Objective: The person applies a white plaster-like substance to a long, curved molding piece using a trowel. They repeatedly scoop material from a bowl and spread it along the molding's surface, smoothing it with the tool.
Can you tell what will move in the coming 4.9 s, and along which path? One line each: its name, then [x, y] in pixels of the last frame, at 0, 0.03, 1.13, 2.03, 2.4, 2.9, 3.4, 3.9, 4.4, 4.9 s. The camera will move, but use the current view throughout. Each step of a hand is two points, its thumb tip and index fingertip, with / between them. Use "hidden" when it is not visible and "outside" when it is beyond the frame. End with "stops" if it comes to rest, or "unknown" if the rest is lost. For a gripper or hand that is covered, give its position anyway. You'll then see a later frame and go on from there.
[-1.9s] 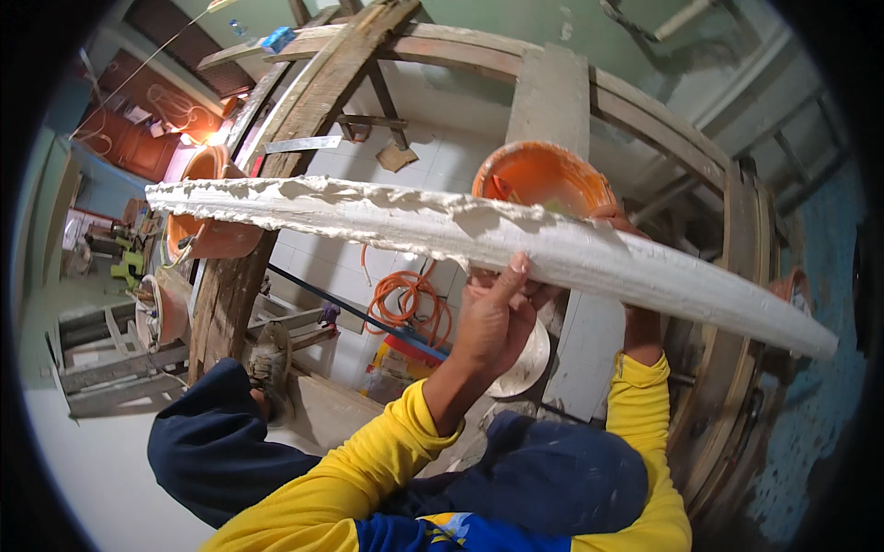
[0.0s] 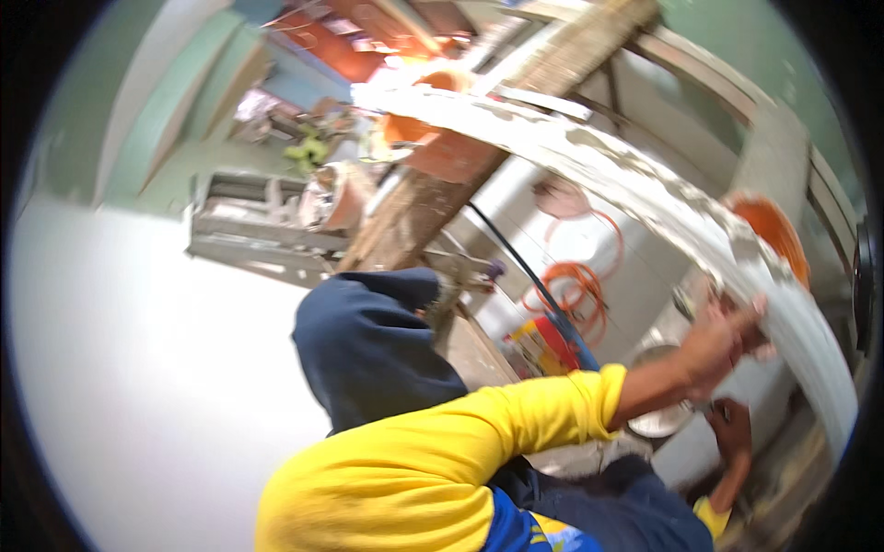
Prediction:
long white plaster molding: [711, 241] [711, 241] [749, 293] [755, 297] [748, 292] [748, 293] [757, 277] [740, 260] [727, 251] [737, 260]
small metal putty trowel: [702, 406] [708, 408] [829, 282] [831, 342] [793, 274] [834, 307] [792, 400] [685, 398] [638, 401] [654, 399]
left hand: [762, 297]/[768, 284] [758, 295]/[766, 281] [727, 294]/[734, 267] [729, 294]/[738, 268] [724, 290]/[736, 265] [721, 290]/[733, 266] [725, 269]/[740, 259] [742, 265]/[747, 258] [742, 268]/[749, 264] [744, 269]/[752, 265]
right hand: [708, 417]/[712, 412] [712, 418]/[715, 414] [837, 364]/[823, 303] [830, 359]/[819, 316] [787, 301]/[791, 266] [825, 347]/[820, 305] [789, 415]/[792, 408] [696, 411]/[698, 409] [656, 379]/[660, 382] [670, 407]/[671, 394]

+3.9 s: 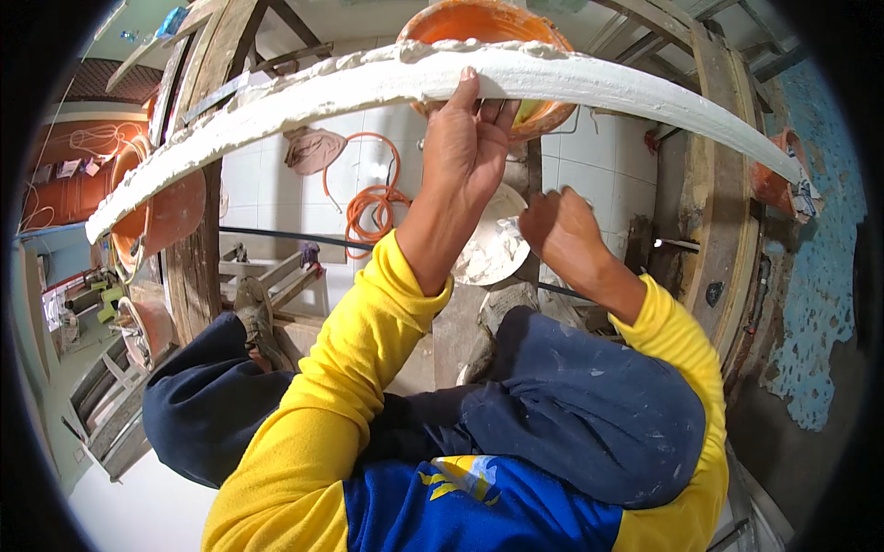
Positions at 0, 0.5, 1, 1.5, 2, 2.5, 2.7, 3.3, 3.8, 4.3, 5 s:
long white plaster molding: [463, 72] [449, 72] [462, 73] [481, 103] [471, 103] [484, 107] [491, 107] [490, 97] [491, 96] [494, 83] [492, 81]
small metal putty trowel: [517, 226] [477, 263] [489, 250] [632, 163] [576, 49] [655, 78] [666, 90] [642, 54] [694, 72] [617, 191] [568, 220]
left hand: [465, 74]/[472, 65] [468, 76]/[478, 69] [471, 76]/[483, 68] [463, 99]/[459, 83] [438, 94]/[447, 78] [446, 100]/[447, 80] [458, 98]/[453, 77] [439, 91]/[453, 70] [436, 90]/[435, 69] [456, 77]/[452, 63] [481, 88]/[477, 76]
right hand: [538, 228]/[539, 225] [477, 233]/[483, 231] [510, 245]/[502, 234] [641, 155]/[634, 144] [642, 88]/[591, 57] [668, 118]/[637, 71] [666, 119]/[642, 86] [665, 96]/[631, 64] [697, 105]/[670, 67] [619, 206]/[614, 196] [593, 251]/[595, 229]

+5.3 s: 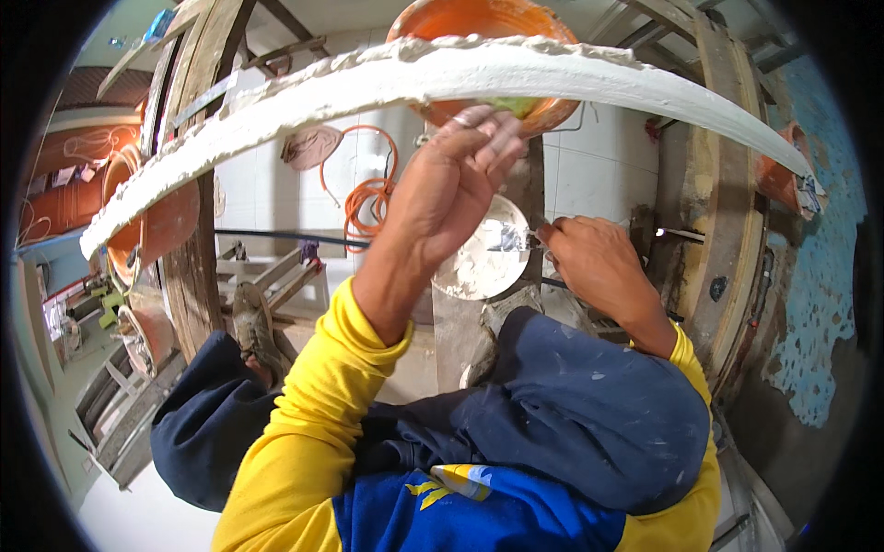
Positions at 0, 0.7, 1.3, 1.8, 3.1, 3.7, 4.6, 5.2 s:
long white plaster molding: [449, 70] [449, 70] [449, 70] [449, 70] [497, 103] [498, 103] [494, 94] hidden
small metal putty trowel: [525, 239] [481, 226] [516, 230] [646, 170] [661, 80] [673, 82] [716, 131] [706, 103]
left hand: [481, 123]/[497, 113] [418, 242]/[432, 224] [403, 234]/[410, 220] [589, 137]/[589, 128] [586, 86]/[579, 77] [594, 86]/[578, 68] [594, 86]/[584, 71] unknown
right hand: [562, 251]/[558, 242] [501, 235]/[503, 233] [527, 256]/[531, 230] [636, 190]/[637, 188] [629, 84]/[635, 58] [655, 84]/[655, 66] [714, 172]/[727, 150] [730, 150]/[727, 126]

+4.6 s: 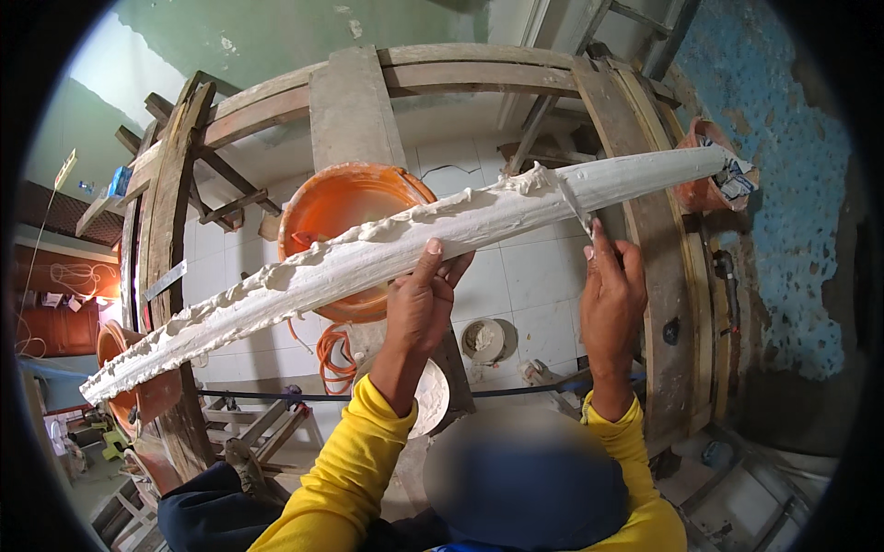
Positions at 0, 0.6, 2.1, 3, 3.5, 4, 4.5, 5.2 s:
small metal putty trowel: [580, 214] [544, 204] [589, 177] [504, 266] [512, 236] [555, 226] [627, 200] [656, 238]
right hand: [592, 257]/[597, 228] [583, 241]/[572, 217] [630, 199]/[605, 176] [520, 284]/[508, 294] [523, 264]/[532, 262] [565, 252]/[573, 246] [637, 229]/[642, 211] [652, 249]/[647, 243]

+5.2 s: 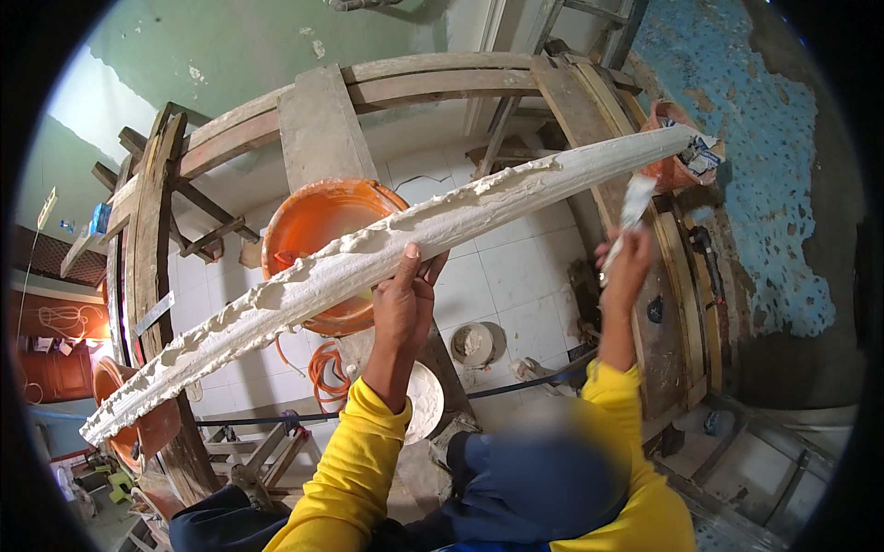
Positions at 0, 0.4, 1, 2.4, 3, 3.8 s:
long white plaster molding: [373, 254] [371, 255] [336, 257] [336, 257] [358, 247] [357, 254]
small metal putty trowel: [627, 221] [516, 234] [504, 315] [436, 377] [558, 218] [520, 227]
left hand: [412, 245]/[409, 225] [409, 246]/[407, 230] [371, 393]/[381, 396] [350, 417]/[368, 388] [269, 333]/[286, 316] [289, 340]/[287, 321]
right hand: [625, 232]/[620, 228] [518, 215]/[516, 217] [519, 335]/[520, 329] [452, 391]/[450, 387] [536, 235]/[545, 236] [496, 234]/[519, 236]

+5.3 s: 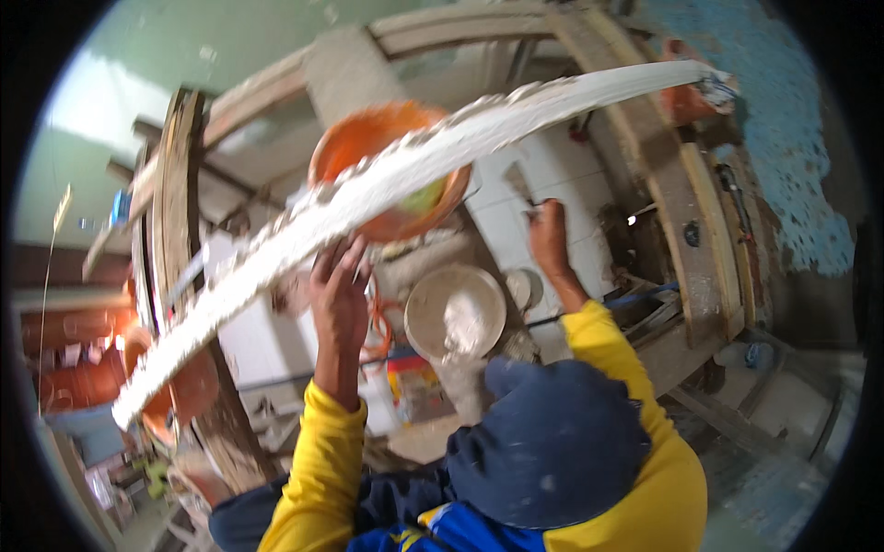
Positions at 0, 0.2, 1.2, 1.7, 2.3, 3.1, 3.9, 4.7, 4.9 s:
long white plaster molding: [373, 186] [339, 203] [339, 203] [339, 203] [339, 203] [348, 197] [332, 206] [322, 216] [322, 216]
small metal putty trowel: [525, 196] [513, 261] [465, 323] [527, 230] [523, 170] [488, 198] [466, 166] [477, 299] hidden
left hand: [345, 261]/[339, 236] [367, 311]/[378, 297] [430, 333]/[431, 298] [396, 313]/[402, 295] [333, 275]/[323, 232] [321, 273]/[315, 227] [317, 273]/[317, 235] [331, 276]/[339, 237] [362, 300]/[378, 288]
right hand: [526, 213]/[536, 202] [526, 277]/[529, 269] [474, 331]/[477, 319] [529, 255]/[527, 251] [527, 193]/[519, 189] [486, 214]/[498, 203] [476, 190]/[484, 185] [496, 300]/[505, 298] [455, 300]/[461, 299]

